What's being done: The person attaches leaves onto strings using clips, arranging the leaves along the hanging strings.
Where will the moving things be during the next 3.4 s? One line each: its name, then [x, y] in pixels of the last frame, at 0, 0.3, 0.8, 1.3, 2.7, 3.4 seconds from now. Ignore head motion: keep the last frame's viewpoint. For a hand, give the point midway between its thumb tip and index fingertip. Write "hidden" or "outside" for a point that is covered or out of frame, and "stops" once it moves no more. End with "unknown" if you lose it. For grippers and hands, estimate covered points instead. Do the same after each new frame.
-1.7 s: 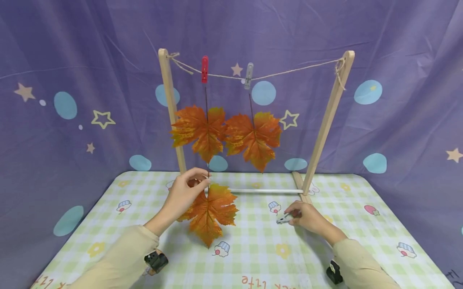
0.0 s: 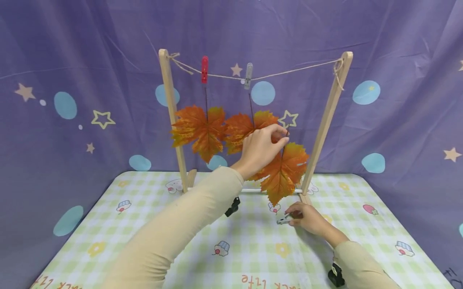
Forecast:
orange maple leaf: [281, 169] [286, 154] [289, 144] [293, 139] [293, 134] [293, 133]
gray clothespin: [286, 220] [285, 219] [287, 214] [301, 196] [313, 101] [315, 67]
left hand: [283, 136] [287, 123] [290, 113] [293, 107] [292, 102] [292, 101]
right hand: [281, 218] [281, 217] [284, 212] [298, 196] [315, 99] [316, 59]

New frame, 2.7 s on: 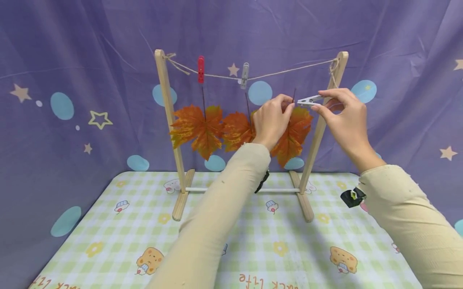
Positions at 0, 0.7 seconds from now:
gray clothespin: [309, 101] [311, 67]
right hand: [311, 99] [312, 59]

